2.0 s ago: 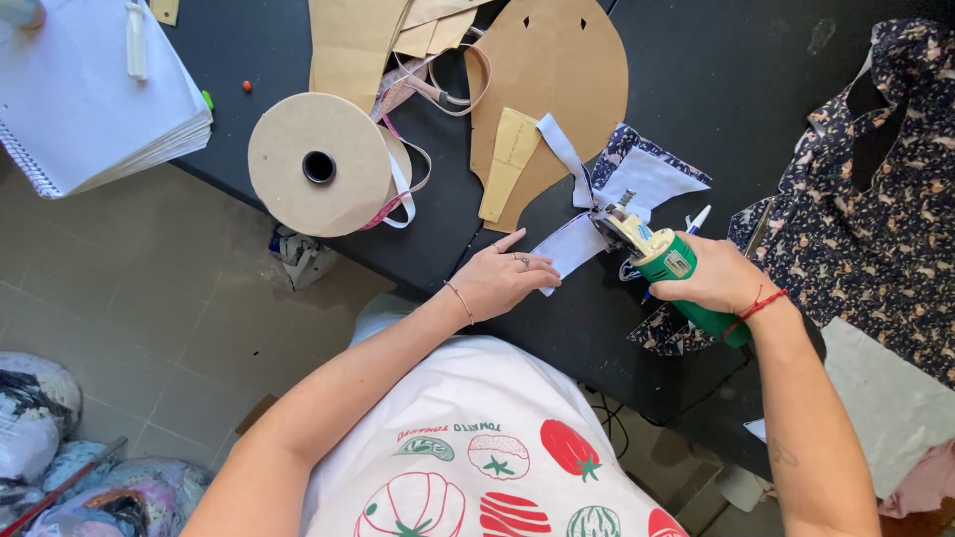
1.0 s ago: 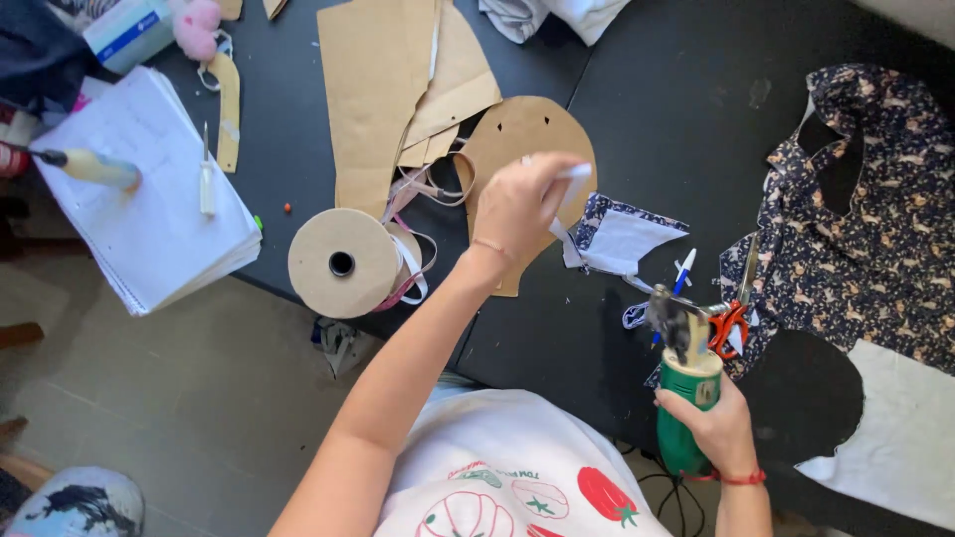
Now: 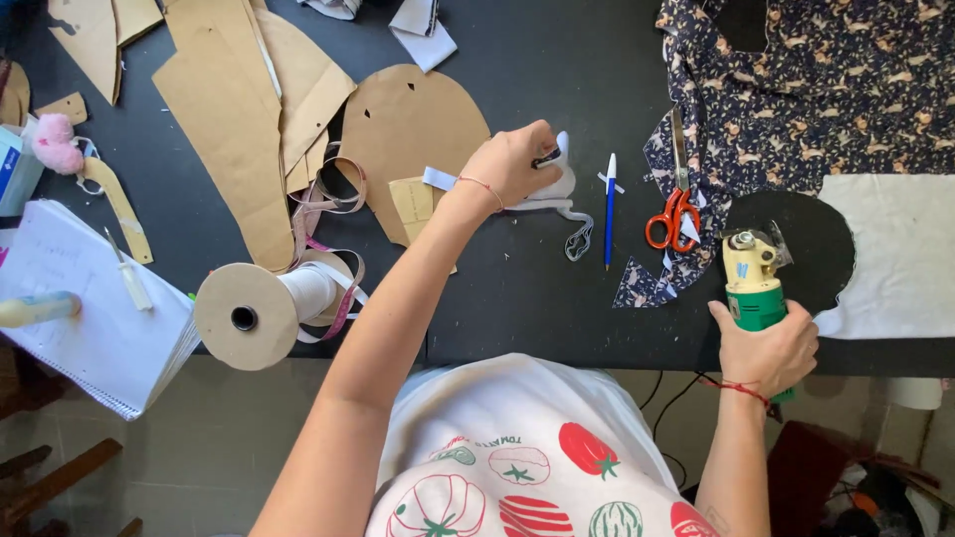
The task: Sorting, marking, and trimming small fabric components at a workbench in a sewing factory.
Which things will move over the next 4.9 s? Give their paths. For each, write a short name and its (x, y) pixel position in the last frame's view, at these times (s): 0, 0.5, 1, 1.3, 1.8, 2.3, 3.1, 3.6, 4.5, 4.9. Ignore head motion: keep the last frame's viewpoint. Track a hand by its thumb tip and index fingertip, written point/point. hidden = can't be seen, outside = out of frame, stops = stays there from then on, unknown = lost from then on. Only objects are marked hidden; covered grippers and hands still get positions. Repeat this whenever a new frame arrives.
white and floral layered fabric piece: (549, 173) (539, 239) (484, 282) (488, 292) (514, 308) (537, 298) stops
left hand: (550, 170)/(542, 156) (525, 248)/(522, 228) (474, 296)/(474, 295) (487, 312)/(482, 317) (511, 327)/(503, 324) (518, 338)/(508, 318) (506, 332)/(498, 327) (526, 332)/(519, 340) (522, 309)/(519, 301) (520, 315)/(527, 299)
right hand: (715, 305)/(785, 309) (719, 297)/(784, 289) (716, 299)/(776, 286) (669, 298)/(686, 282) (560, 276)/(559, 264) (560, 324)/(565, 310) (557, 320)/(563, 318) (560, 323)/(566, 315) (553, 318)/(565, 309) (560, 326)/(571, 315)

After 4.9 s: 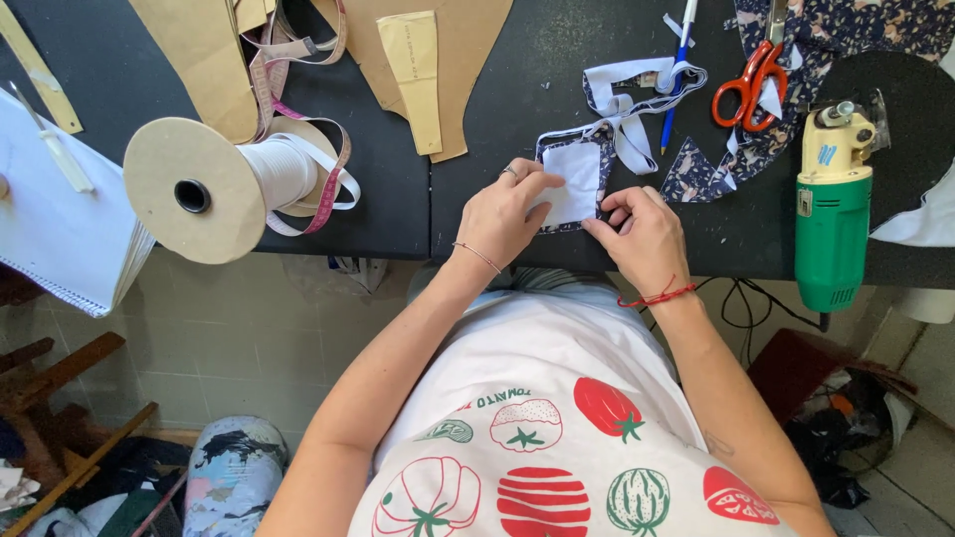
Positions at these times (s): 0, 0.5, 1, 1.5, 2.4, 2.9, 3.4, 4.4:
green electric rotary cutter: (834, 207) (834, 207) (834, 207) (834, 207) (796, 275) (577, 340) (562, 316) (546, 259)
white and floral layered fabric piece: (571, 180) (575, 179) (573, 181) (571, 182) (556, 193) (543, 197) (527, 198) (508, 203)
left hand: (545, 207)/(556, 187) (546, 206)/(555, 183) (544, 206)/(552, 182) (536, 196)/(556, 164) (523, 238)/(514, 234) (520, 227)/(507, 225) (509, 234)/(500, 233) (505, 232)/(499, 234)
right hand: (592, 223)/(607, 209) (601, 204)/(623, 200) (605, 214)/(610, 206) (586, 204)/(597, 198) (800, 290)/(789, 253) (540, 358)/(581, 330) (528, 325)/(570, 307) (495, 275)/(546, 252)

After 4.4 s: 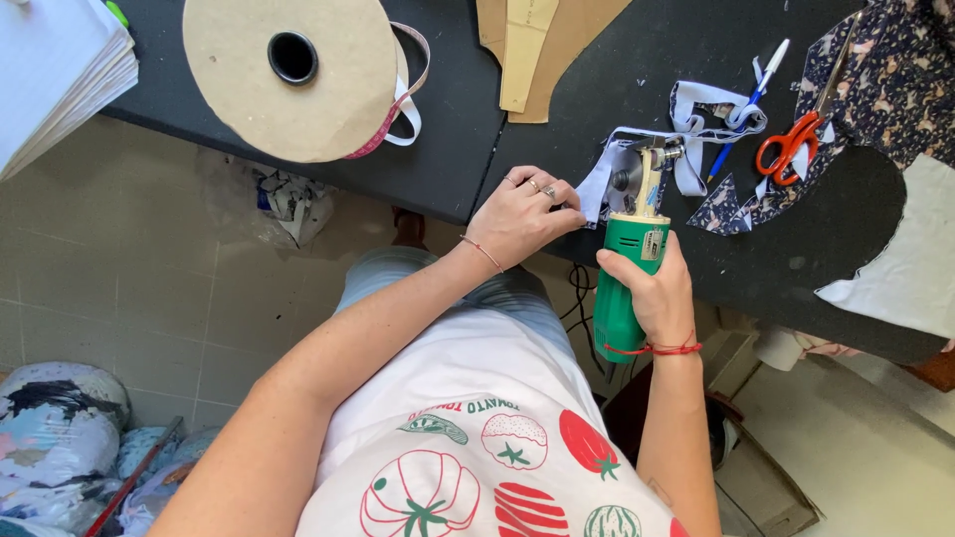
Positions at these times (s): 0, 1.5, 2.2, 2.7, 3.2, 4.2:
green electric rotary cutter: (631, 251) (657, 323) (665, 293) (677, 269) (690, 242) (866, 276)
white and floral layered fabric piece: (600, 185) (640, 181) (633, 180) (629, 183) (626, 182) (621, 185)
triangular fabric offcut with thin tail: hidden (554, 69) (554, 69) (554, 69) (554, 69) (580, 66)
left hand: (588, 213)/(577, 214) (599, 231)/(630, 211) (595, 233)/(623, 219) (592, 232)/(622, 216) (594, 234)/(621, 217) (620, 179)/(636, 118)
right hand: (578, 254)/(621, 243) (616, 331)/(646, 317) (618, 296)/(654, 284) (616, 273)/(654, 258) (621, 247)/(660, 231) (784, 275)/(853, 284)

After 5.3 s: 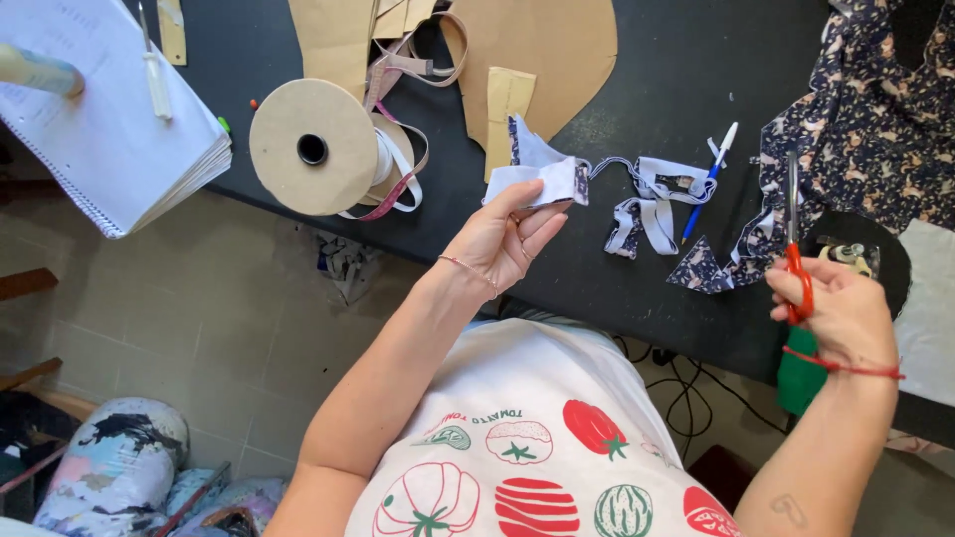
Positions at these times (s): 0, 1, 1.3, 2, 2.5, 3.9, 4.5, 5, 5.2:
red-handled scissors: (794, 251) (588, 302) (582, 290) (579, 259) (584, 263) (589, 256) (592, 250) (597, 246) (628, 238)
white and floral layered fabric piece: (539, 183) (509, 170) (513, 171) (528, 196) (532, 197) (537, 203) (543, 205) (546, 205) (557, 222)
left hand: (538, 183)/(549, 181) (510, 166)/(521, 173) (520, 166)/(521, 171) (551, 193)/(542, 186) (552, 196)/(546, 184) (561, 203)/(550, 193) (564, 204)/(555, 197) (561, 210)/(553, 194) (561, 226)/(569, 196)
right hand: (769, 270)/(772, 269) (622, 343)/(566, 331) (586, 336)/(557, 313) (552, 301)/(557, 268) (548, 306)/(564, 283) (555, 298)/(565, 273) (561, 286)/(567, 262) (568, 278)/(570, 263) (599, 270)/(593, 252)

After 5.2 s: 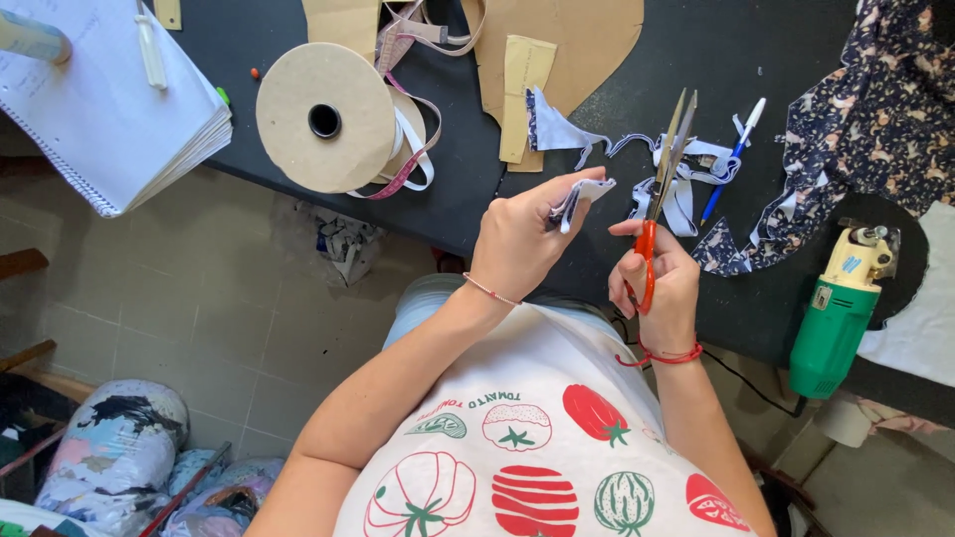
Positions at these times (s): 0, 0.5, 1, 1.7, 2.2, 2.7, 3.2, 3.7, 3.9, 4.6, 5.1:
red-handled scissors: (654, 216) (694, 206) (696, 209) (717, 224) (639, 305) (629, 311) (632, 314) (611, 299) (611, 294) (609, 289) (605, 282)
white and floral layered fabric piece: (582, 198) (586, 231) (583, 226) (557, 199) (542, 190) (532, 193) (533, 191) (552, 200) (558, 206) (558, 208) (564, 213)
left hand: (584, 203)/(594, 171) (576, 244)/(590, 217) (585, 259)/(589, 247) (560, 205)/(558, 188) (554, 212)/(548, 184) (549, 215)/(543, 182) (547, 213)/(541, 180) (569, 231)/(565, 199) (564, 243)/(561, 213) (561, 245)/(561, 218) (569, 250)/(568, 223)
right hand: (623, 249)/(614, 231) (592, 237)/(641, 224) (602, 234)/(640, 222) (713, 257)/(664, 235) (640, 371)/(612, 309) (625, 370)/(609, 314) (631, 373)/(608, 318) (595, 355)/(593, 296) (591, 353)/(589, 286) (588, 349)/(592, 289) (583, 336)/(586, 277)

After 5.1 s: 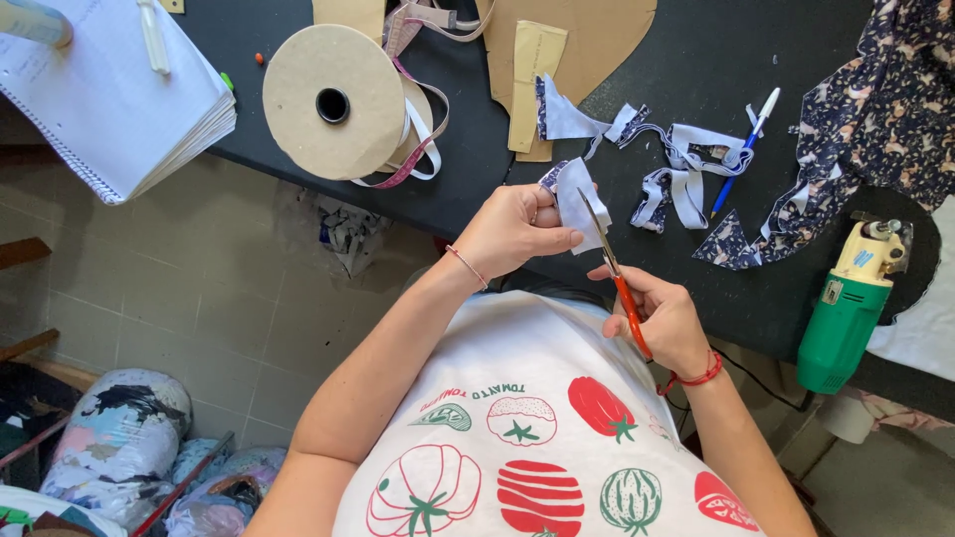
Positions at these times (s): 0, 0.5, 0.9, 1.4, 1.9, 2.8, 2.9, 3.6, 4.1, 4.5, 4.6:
red-handled scissors: (616, 273) (614, 266) (612, 260) (610, 258) (596, 255) (556, 256) (574, 265) (634, 283) (634, 268) stops
white and floral layered fabric piece: (576, 203) (577, 205) (583, 213) (582, 220) (572, 230) (465, 242) (473, 221) (482, 216) stops
left hand: (582, 240)/(580, 213) (584, 237)/(584, 205) (587, 249)/(587, 220) (584, 255)/(577, 241) (563, 262)/(565, 245) (471, 245)/(479, 228) (472, 219)/(472, 175) (473, 200)/(469, 198) (479, 232)/(475, 225) (454, 197)/(461, 180) (463, 214)/(458, 208)
right hand: (594, 327)/(597, 268) (590, 318)/(598, 267) (589, 315)/(591, 258) (586, 307)/(594, 260) (572, 307)/(585, 262) (527, 286)/(546, 281) (540, 291)/(561, 287) (610, 315)/(630, 295) (615, 301)/(631, 277) (612, 306)/(630, 285) (609, 308)/(626, 287)

